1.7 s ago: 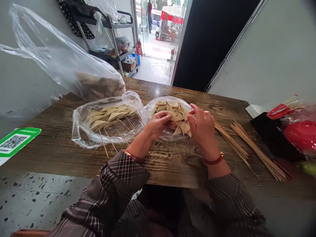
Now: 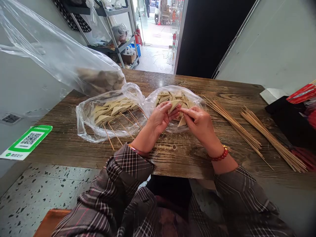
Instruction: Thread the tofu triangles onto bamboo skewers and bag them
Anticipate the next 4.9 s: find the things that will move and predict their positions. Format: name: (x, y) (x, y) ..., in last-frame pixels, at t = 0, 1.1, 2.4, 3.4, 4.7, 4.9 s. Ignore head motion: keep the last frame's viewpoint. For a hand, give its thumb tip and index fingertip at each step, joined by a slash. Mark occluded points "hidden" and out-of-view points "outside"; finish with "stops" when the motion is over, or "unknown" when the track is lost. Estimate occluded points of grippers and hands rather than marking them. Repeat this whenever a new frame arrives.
bamboo skewer: (178, 110) (182, 112) (183, 111) (196, 100) (185, 108) (183, 109)
tofu triangle: (174, 105) (178, 109) (179, 108) (196, 99) (184, 108) (183, 109)
left hand: (173, 104)/(171, 103) (181, 108)/(177, 106) (183, 106)/(187, 108) (185, 116)/(187, 111) (167, 99)/(168, 98) (165, 99)/(168, 95)
right hand: (184, 114)/(178, 110) (183, 113)/(180, 115) (184, 112)/(181, 114) (199, 103)/(196, 102) (189, 112)/(185, 111) (188, 113)/(184, 112)

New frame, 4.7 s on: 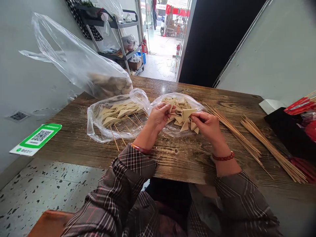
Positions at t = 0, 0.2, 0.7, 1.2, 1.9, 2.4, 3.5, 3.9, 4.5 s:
tofu triangle: (171, 105) (171, 105) (171, 106) (172, 106) (173, 106) (175, 106) (177, 108) stops
left hand: (172, 104)/(173, 104) (170, 104)/(172, 101) (171, 104)/(173, 102) (171, 105)/(173, 103) (173, 104)/(174, 103) (176, 104)/(175, 103) (179, 107)/(180, 107) (177, 103)/(180, 107) (177, 103)/(181, 108)

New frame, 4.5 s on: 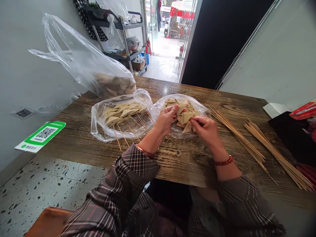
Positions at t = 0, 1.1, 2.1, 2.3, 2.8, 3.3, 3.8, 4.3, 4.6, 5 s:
bamboo skewer: (188, 118) (186, 118) (185, 119) (185, 118) (185, 118) (185, 119) (188, 119) (197, 108) (200, 107) (200, 107)
tofu triangle: (187, 117) (186, 117) (181, 114) (181, 114) (182, 114) (182, 115) (186, 118) (198, 111) (200, 111) (201, 109)
tofu triangle: (181, 109) (181, 112) (177, 112) (177, 112) (177, 113) (177, 113) (182, 115) (196, 101) (199, 100) (199, 101)
left hand: (181, 104)/(185, 109) (183, 105)/(187, 109) (180, 104)/(183, 106) (181, 105)/(183, 106) (182, 106)/(183, 106) (178, 103)/(182, 104) (185, 107)/(189, 111) (172, 99)/(179, 104) (175, 106)/(177, 107) (182, 118)/(185, 117)
right hand: (191, 121)/(188, 122) (188, 121)/(186, 121) (188, 122)/(185, 121) (189, 122)/(185, 122) (189, 121)/(185, 122) (189, 121)/(186, 122) (188, 121)/(186, 125) (199, 115)/(195, 118) (200, 116)/(197, 118) (203, 112)/(201, 115)

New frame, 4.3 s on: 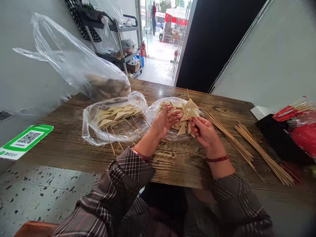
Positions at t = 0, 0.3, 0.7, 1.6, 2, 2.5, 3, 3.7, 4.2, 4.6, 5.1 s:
bamboo skewer: (191, 111) (194, 110) (195, 110) (193, 112) (192, 113) (190, 116) (185, 119) stops
tofu triangle: (192, 114) (194, 114) (195, 112) (194, 113) (192, 113) (190, 116) (186, 119) (183, 121) stops
tofu triangle: (190, 105) (193, 104) (193, 105) (191, 105) (189, 106) (186, 108) (180, 113) (177, 117) stops
tofu triangle: hidden hidden hidden hidden (177, 113) (174, 111) (164, 106) stops
left hand: (167, 102)/(175, 107) (170, 109)/(172, 109) (177, 120)/(180, 119) (176, 122)/(177, 122) (176, 116)/(175, 113) (173, 117)/(175, 118) (164, 109)/(162, 106) stops
right hand: (193, 118)/(190, 121) (194, 118)/(191, 120) (197, 115)/(195, 118) (195, 116)/(193, 118) (194, 116)/(192, 119) (191, 119)/(190, 121) (187, 122)/(186, 125) stops

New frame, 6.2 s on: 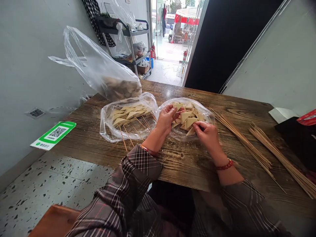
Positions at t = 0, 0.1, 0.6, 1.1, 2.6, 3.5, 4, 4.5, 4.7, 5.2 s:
bamboo skewer: (190, 122) (190, 122) (189, 122) (188, 122) (187, 122) (188, 124) (183, 114) (148, 108) (165, 98) (158, 106)
tofu triangle: (190, 122) (190, 122) (190, 122) (188, 122) (185, 121) (187, 122) (182, 110) (148, 107) (164, 96) (157, 103)
tofu triangle: (185, 117) (185, 117) (185, 116) (183, 117) (180, 116) (182, 116) (177, 103) (140, 102) (157, 90) (150, 95)
tofu triangle: (178, 107) (178, 107) (180, 109) (180, 109) (177, 111) (178, 112) (171, 96) (132, 100) (149, 85) (144, 89)
clear plastic bag of tofu skewers: (128, 117) (128, 117) (128, 117) (128, 117) (128, 117) (128, 117) (128, 117) (128, 117) (128, 117) (136, 118)
left hand: (177, 108)/(178, 106) (178, 108)/(179, 107) (180, 109)/(180, 108) (180, 105)/(183, 107) (179, 105)/(183, 105) (181, 107)/(185, 107) (192, 119)/(193, 121) (193, 118)/(193, 120) (194, 131)/(192, 132) (137, 105)/(135, 98)
right hand: (193, 125)/(191, 127) (193, 125)/(191, 127) (193, 125)/(190, 127) (192, 125)/(189, 128) (190, 125)/(187, 126) (191, 126)/(188, 126) (186, 118)/(185, 117) (153, 110)/(155, 112) (167, 101)/(171, 103) (160, 111)/(163, 111)

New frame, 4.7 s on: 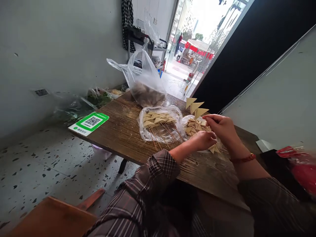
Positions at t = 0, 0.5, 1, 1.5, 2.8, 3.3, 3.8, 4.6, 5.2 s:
bamboo skewer: (200, 114) (195, 118) (174, 126) (169, 126) (172, 122) hidden hidden hidden hidden
tofu triangle: (200, 113) (195, 116) (174, 125) (168, 123) (172, 121) hidden hidden hidden hidden
tofu triangle: (195, 107) (191, 110) (171, 119) (166, 119) (169, 117) hidden hidden hidden hidden
tofu triangle: (190, 102) (188, 104) (169, 113) (164, 115) (166, 114) hidden hidden hidden hidden
left hand: (215, 143)/(215, 143) (166, 112)/(164, 105) (168, 99)/(166, 100) (172, 101)/(170, 101) (174, 103)/(172, 103) (171, 104)/(171, 104) (178, 108)/(179, 101) (211, 135)/(211, 131) (213, 136)/(211, 133)
right hand: (204, 117)/(202, 118) (200, 123)/(195, 123) (177, 131)/(175, 132) (168, 129)/(167, 130) (176, 126)/(174, 124) (179, 124)/(176, 125) (195, 135)/(191, 134) (228, 143)/(230, 139) (232, 145)/(232, 144)

